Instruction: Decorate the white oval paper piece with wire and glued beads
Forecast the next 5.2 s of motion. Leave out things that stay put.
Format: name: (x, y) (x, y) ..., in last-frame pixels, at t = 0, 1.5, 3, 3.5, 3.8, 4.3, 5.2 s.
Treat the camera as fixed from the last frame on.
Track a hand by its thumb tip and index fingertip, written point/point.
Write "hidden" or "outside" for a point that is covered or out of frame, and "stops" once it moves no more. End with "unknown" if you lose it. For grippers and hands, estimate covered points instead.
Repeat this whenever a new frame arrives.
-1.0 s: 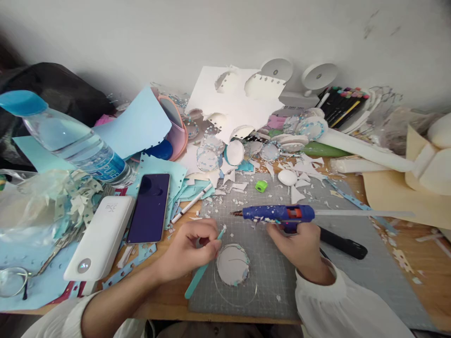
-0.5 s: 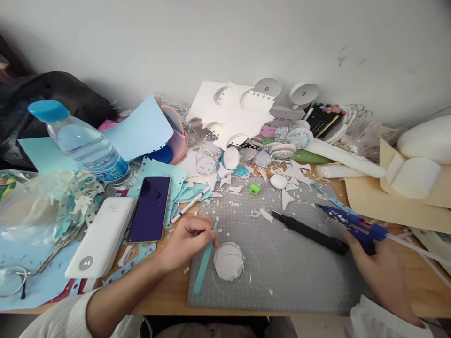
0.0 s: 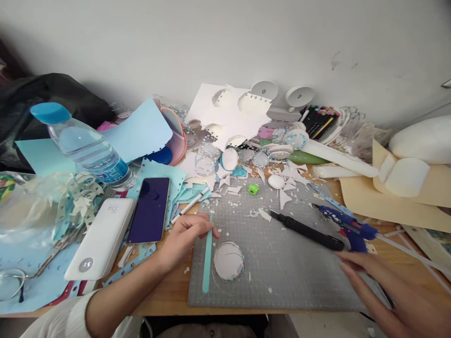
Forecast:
teal tweezers: (208, 255) (283, 207) (273, 219) (273, 221) (269, 222) (251, 220) (248, 220)
white oval paper piece with wire and beaded rim: (228, 261) (236, 252) (237, 253) (237, 254) (236, 257) stops
left hand: (213, 223)/(218, 241) (227, 263)/(236, 235) (226, 265)/(236, 237) (227, 266)/(236, 238) (227, 272)/(235, 239) (227, 274)/(235, 240) (225, 271)/(235, 235)
right hand: (345, 274)/(338, 261) (271, 209)/(275, 210) (262, 225)/(265, 223) (260, 227)/(264, 224) (260, 227)/(263, 225) (249, 214)/(249, 218) (249, 212)/(245, 220)

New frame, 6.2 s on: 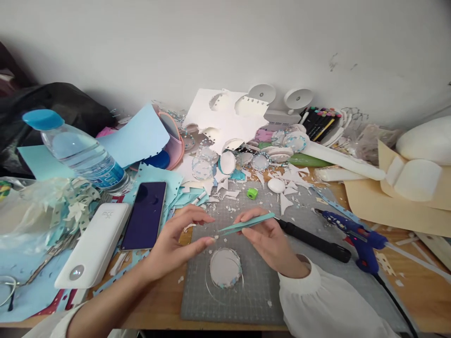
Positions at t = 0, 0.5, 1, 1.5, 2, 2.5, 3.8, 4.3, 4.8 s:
teal tweezers: (247, 223) (239, 231) (245, 234) (278, 207) (240, 212) (230, 206) (247, 226) (244, 227) (241, 238)
left hand: (212, 238)/(213, 223) (212, 234)/(209, 236) (213, 240)/(211, 243) (195, 218)/(193, 234) (177, 203)/(184, 204) (174, 208)/(173, 195) (189, 214)/(196, 216) (187, 214)/(196, 214) (185, 213)/(196, 214)
right hand: (244, 230)/(245, 223) (234, 237)/(235, 232) (237, 241)/(241, 237) (266, 205)/(271, 205) (231, 212)/(237, 214) (221, 205)/(228, 209) (237, 227)/(245, 232) (235, 228)/(242, 232) (230, 236)/(235, 243)

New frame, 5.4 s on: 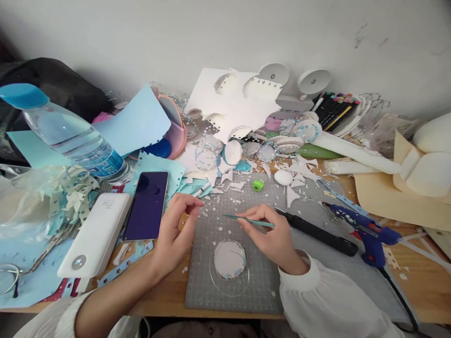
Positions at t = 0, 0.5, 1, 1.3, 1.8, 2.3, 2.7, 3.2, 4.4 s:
teal tweezers: (252, 221) (275, 213) (283, 213) (283, 213) (282, 215) (256, 220) (257, 220) (257, 219) (186, 253)
left hand: (195, 208)/(204, 208) (214, 218)/(215, 218) (214, 212)/(216, 210) (217, 217)/(221, 220) (218, 210)/(219, 215) (216, 212)/(218, 219) (216, 214)/(219, 221) (217, 216)/(224, 222) (207, 225)/(193, 243)
right hand: (241, 220)/(252, 225) (261, 211)/(273, 216) (270, 211)/(282, 217) (271, 211)/(283, 217) (269, 214)/(282, 219) (249, 220)/(261, 224) (250, 220)/(261, 225) (253, 216)/(265, 222) (358, 269)/(360, 267)

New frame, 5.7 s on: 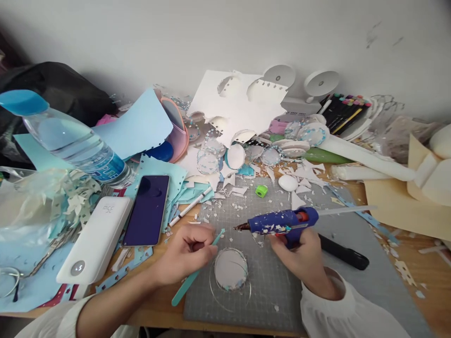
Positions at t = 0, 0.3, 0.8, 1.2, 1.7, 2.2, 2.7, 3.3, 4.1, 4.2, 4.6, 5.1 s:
blue hot glue gun: (285, 222) (282, 224) (281, 225) (280, 227) (375, 227) (369, 230) stops
teal tweezers: (194, 273) (197, 274) (197, 277) (198, 278) (199, 266) (203, 273) (215, 260) (296, 218) (300, 238) (300, 240) (307, 251) (299, 241)
white oval paper piece with wire and beaded rim: (230, 269) (230, 269) (230, 269) (230, 269) (230, 269) (230, 269) (230, 269) (235, 263) (245, 268) stops
left hand: (218, 247)/(192, 256) (219, 251)/(193, 257) (222, 251)/(195, 259) (220, 251)/(194, 259) (215, 238)/(207, 260) (214, 236)/(213, 259) (214, 228)/(201, 252) (233, 280)/(239, 248) (234, 284)/(246, 254) (233, 285)/(242, 257) (235, 283)/(238, 260) (232, 279)/(236, 262)
right hand: (272, 232)/(283, 247) (270, 234)/(281, 251) (271, 235)/(284, 254) (273, 233)/(282, 249) (359, 235)/(366, 232) (364, 317)/(348, 287) (217, 255)/(207, 250) (287, 217)/(287, 219) (284, 239)/(283, 241) (284, 242)/(284, 242) (284, 253)/(284, 249) (285, 243)/(283, 239)

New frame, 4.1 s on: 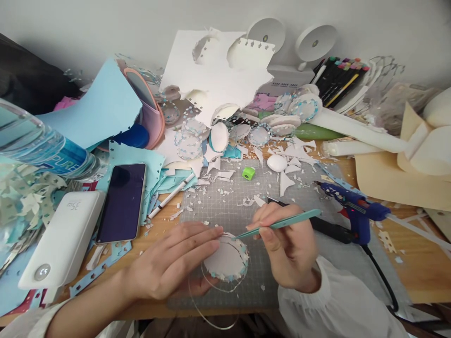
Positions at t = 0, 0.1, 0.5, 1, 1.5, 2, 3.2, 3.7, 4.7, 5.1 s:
teal tweezers: (280, 223) (280, 225) (288, 237) (280, 226) (259, 218) (255, 213) hidden outside (266, 181) (247, 194)
white oval paper piece with wire and beaded rim: (226, 257) (226, 257) (227, 257) (229, 256) (228, 256) (226, 256) (208, 245) stops
left hand: (214, 274)/(222, 245) (214, 275)/(219, 248) (214, 273)/(216, 251) (212, 269)/(214, 253) (210, 268)/(212, 258) (212, 269)/(211, 252) outside (174, 288)/(188, 298) (163, 197)/(159, 219) (175, 201)/(181, 190)
right hand: (264, 226)/(262, 228) (264, 228)/(263, 229) (264, 240)/(262, 238) (264, 229)/(262, 226) (253, 217)/(250, 221) (249, 211)/(248, 215) unknown

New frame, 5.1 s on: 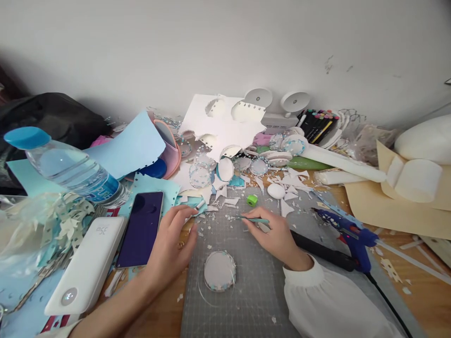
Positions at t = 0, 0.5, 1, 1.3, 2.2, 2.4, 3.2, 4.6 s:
teal tweezers: (254, 220) (254, 223) (261, 223) (257, 224) (250, 232) (257, 231) (247, 241) (253, 238)
left hand: (193, 225)/(199, 216) (197, 231)/(206, 227) (198, 233)/(207, 230) (200, 232)/(208, 230) (197, 231)/(206, 230) (196, 231)/(206, 231) (196, 230)/(208, 232) (214, 251)/(219, 259)
right hand: (245, 219)/(245, 220) (247, 223)/(247, 224) (250, 222)/(254, 223) (249, 224)/(252, 225) (241, 233)/(241, 236) (247, 231)/(250, 235) (238, 241)/(237, 244) (252, 237)/(257, 238)

